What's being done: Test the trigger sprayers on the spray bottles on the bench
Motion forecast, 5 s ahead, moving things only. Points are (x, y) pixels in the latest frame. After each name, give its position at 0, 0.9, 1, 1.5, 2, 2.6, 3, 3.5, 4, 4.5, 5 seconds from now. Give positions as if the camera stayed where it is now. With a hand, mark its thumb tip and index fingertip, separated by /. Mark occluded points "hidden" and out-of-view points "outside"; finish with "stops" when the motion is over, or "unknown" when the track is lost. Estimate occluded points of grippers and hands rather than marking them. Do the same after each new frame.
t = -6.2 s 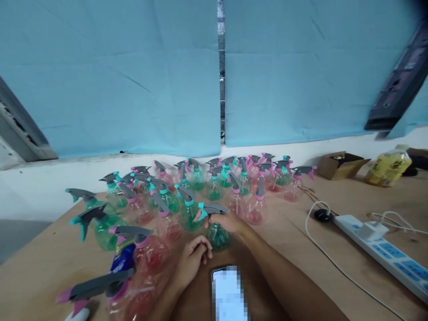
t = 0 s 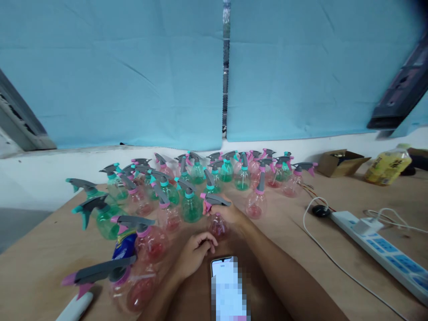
pink spray bottle with grey head: (218, 219) (219, 220) (219, 220) (218, 220) (225, 214) (237, 196) stops
pink spray bottle with grey head: (257, 202) (257, 202) (257, 202) (257, 202) (257, 202) (257, 202) (257, 202) (257, 202) (257, 202) (259, 202) (227, 219)
right hand: (213, 212)/(204, 211) (213, 212)/(202, 209) (213, 212)/(203, 210) (212, 211)/(202, 210) (219, 200)/(216, 201) (233, 189)/(237, 181) (235, 185)/(232, 182) (236, 184)/(237, 178) (258, 164)/(266, 147) (259, 180)/(261, 185) (226, 196)/(232, 202)

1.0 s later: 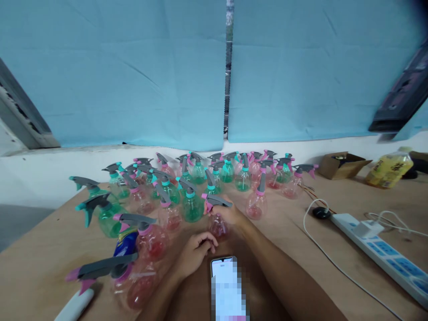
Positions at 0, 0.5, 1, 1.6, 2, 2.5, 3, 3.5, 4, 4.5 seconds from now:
pink spray bottle with grey head: (219, 220) (219, 221) (226, 214) (237, 197) stops
pink spray bottle with grey head: (257, 203) (257, 203) (257, 203) (257, 203) (257, 203) (257, 203) (257, 203) (260, 203) (227, 219) (216, 219)
right hand: (213, 212)/(203, 210) (213, 212)/(203, 210) (219, 200)/(217, 202) (234, 190)/(238, 181) (236, 185)/(233, 182) (237, 185)/(238, 179) (259, 165)/(267, 149) (259, 181)/(261, 186) (227, 196)/(233, 203) (209, 203)/(204, 197)

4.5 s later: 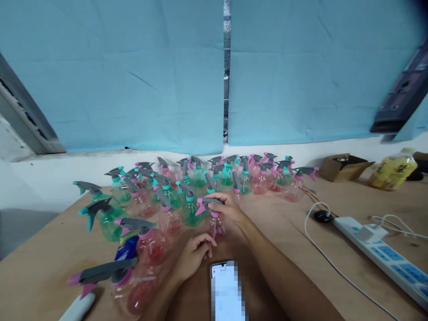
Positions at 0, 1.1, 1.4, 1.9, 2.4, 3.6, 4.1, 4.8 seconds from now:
pink spray bottle with grey head: (215, 223) (216, 223) (216, 223) (216, 223) (217, 223) (263, 214) (260, 205) (260, 206)
left hand: (210, 244)/(216, 248) (210, 246)/(217, 251) (210, 246)/(217, 250) (210, 245)/(216, 249) (210, 246)/(217, 250) (210, 244)/(215, 247) (211, 242)/(214, 238) (177, 314)/(176, 320)
right hand: (208, 207)/(203, 201) (211, 217)/(203, 216) (211, 217)/(202, 216) (211, 216)/(202, 216) (211, 216)/(202, 214) (266, 212)/(262, 199) (263, 208)/(273, 195) (238, 237)/(231, 237)

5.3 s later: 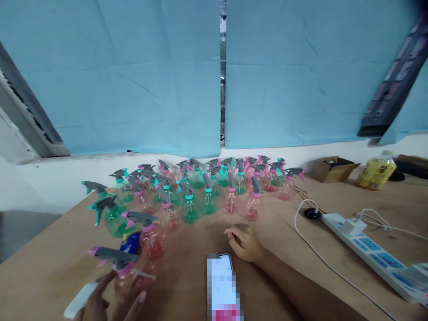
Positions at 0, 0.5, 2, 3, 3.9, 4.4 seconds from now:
pink spray bottle with grey head: (160, 262) (176, 254) (215, 221) (221, 220) (219, 219) (217, 220)
right hand: (232, 237)/(225, 237) (230, 239)/(224, 239) (212, 216)/(201, 209) (216, 215)/(209, 212) (215, 213)/(207, 207) (211, 209)/(208, 200)

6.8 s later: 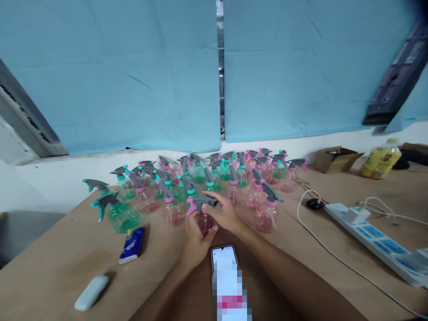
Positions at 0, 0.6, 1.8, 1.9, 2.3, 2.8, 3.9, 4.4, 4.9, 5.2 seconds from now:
pink spray bottle with grey head: (205, 218) (221, 215) (221, 215) (221, 216) (221, 216) (221, 217) (176, 209) (161, 233) stops
pink spray bottle with grey head: (173, 209) (173, 209) (173, 209) (173, 209) (173, 209) (173, 209) (173, 209) (173, 209) (172, 201) (171, 196)
left hand: (213, 228)/(202, 213) (206, 217)/(209, 218) (205, 214)/(204, 224) (205, 214)/(205, 224) (206, 215)/(206, 225) (208, 217)/(208, 226) unknown
right hand: (205, 206)/(203, 193) (214, 206)/(204, 204) (216, 208)/(207, 206) (216, 208)/(208, 206) (216, 207)/(207, 207) (215, 208)/(209, 206) (185, 201)/(183, 199) (151, 223)/(153, 220) (157, 201)/(155, 200) (166, 200)/(161, 188)

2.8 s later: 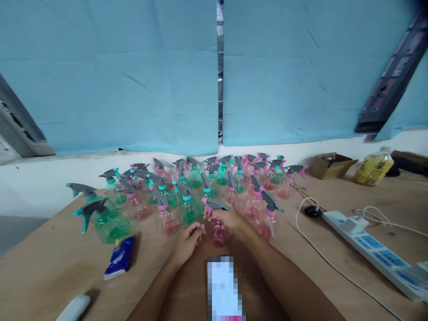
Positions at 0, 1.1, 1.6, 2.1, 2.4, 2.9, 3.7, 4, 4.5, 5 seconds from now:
pink spray bottle with grey head: (219, 226) (169, 221) (152, 246) stops
pink spray bottle with grey head: (167, 217) (167, 217) (167, 217) (165, 209) (164, 204) (219, 215) (220, 221) (218, 225) stops
right hand: (212, 216)/(206, 215) (180, 212)/(178, 209) (142, 235)/(144, 231) (149, 210)/(147, 208) (159, 209)/(154, 196) (218, 196)/(222, 182) (212, 212)/(200, 205) (212, 216)/(203, 214) (211, 217)/(201, 214) (211, 217)/(203, 217)

